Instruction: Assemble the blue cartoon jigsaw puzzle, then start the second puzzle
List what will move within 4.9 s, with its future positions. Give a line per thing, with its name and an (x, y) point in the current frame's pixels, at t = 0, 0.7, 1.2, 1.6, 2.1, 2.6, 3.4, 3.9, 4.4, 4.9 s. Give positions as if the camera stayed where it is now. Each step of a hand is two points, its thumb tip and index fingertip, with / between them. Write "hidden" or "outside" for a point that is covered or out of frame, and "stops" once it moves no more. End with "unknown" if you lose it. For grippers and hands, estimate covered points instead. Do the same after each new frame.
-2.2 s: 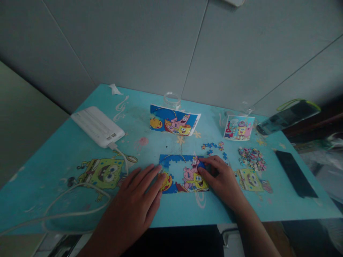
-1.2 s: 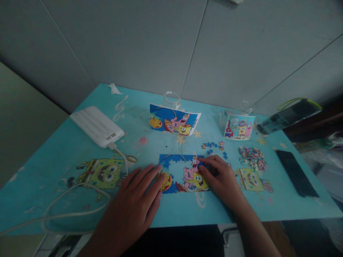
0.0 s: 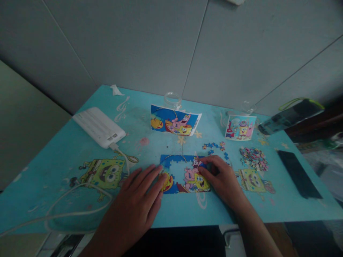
blue and pink puzzle piece: (203, 166) (202, 165) (207, 162) (207, 163) (205, 161) (199, 157) (189, 157) stops
right hand: (201, 169)/(200, 163) (205, 166)/(202, 162) (211, 163)/(208, 160) (211, 163)/(208, 158) (210, 164)/(204, 158) (204, 162)/(199, 155) (193, 159)/(187, 155) (192, 161)/(188, 157) stops

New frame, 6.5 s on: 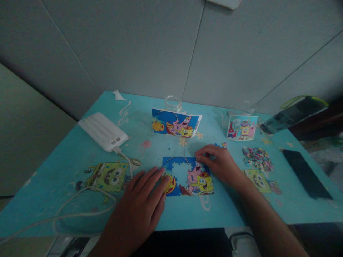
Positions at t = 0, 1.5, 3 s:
blue and pink puzzle piece: (196, 156) (193, 167) hidden
left hand: (161, 195)/(170, 179) (161, 196)/(171, 179) (157, 202)/(169, 190)
right hand: (198, 157)/(196, 158) (196, 170)/(192, 168) (242, 150)/(232, 147)

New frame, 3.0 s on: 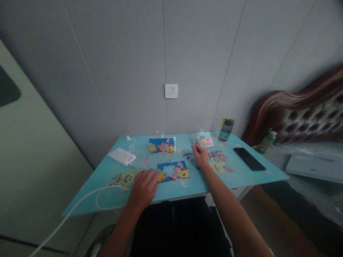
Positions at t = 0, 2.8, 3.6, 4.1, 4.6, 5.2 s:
left hand: (155, 180)/(160, 174) (222, 205)/(223, 205) unknown
right hand: (193, 147)/(192, 149) (176, 154)/(172, 157) (190, 148)/(189, 150) (195, 151)/(196, 153) (194, 156)/(196, 155) (190, 153)/(189, 153)

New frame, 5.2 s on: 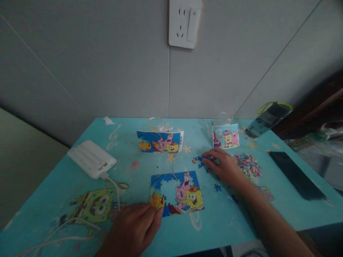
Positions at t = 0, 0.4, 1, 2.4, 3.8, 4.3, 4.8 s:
blue and yellow puzzle piece: (195, 161) (195, 160) (199, 155) (189, 182) (182, 184) (183, 184) (186, 176)
left hand: (157, 211)/(154, 223) (157, 202)/(160, 188) (161, 207)/(163, 185) stops
right hand: (206, 160)/(203, 157) (197, 163)/(194, 161) (201, 159)/(199, 154) (192, 188)/(186, 184) (184, 185)/(179, 183) (185, 185)/(180, 183) (188, 178)/(182, 173)

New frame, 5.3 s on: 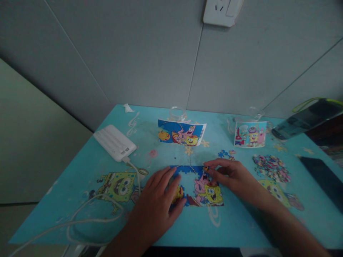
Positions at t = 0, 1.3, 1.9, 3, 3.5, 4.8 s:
blue and yellow puzzle piece: (206, 169) (239, 141) (211, 156) stops
dark blue puzzle piece: hidden (242, 176) hidden (242, 175) (237, 172) (229, 169)
right hand: (209, 172)/(204, 167) (244, 143)/(241, 140) (217, 156)/(211, 152) (243, 181)/(245, 175) (239, 175)/(241, 172) (236, 172)/(231, 165)

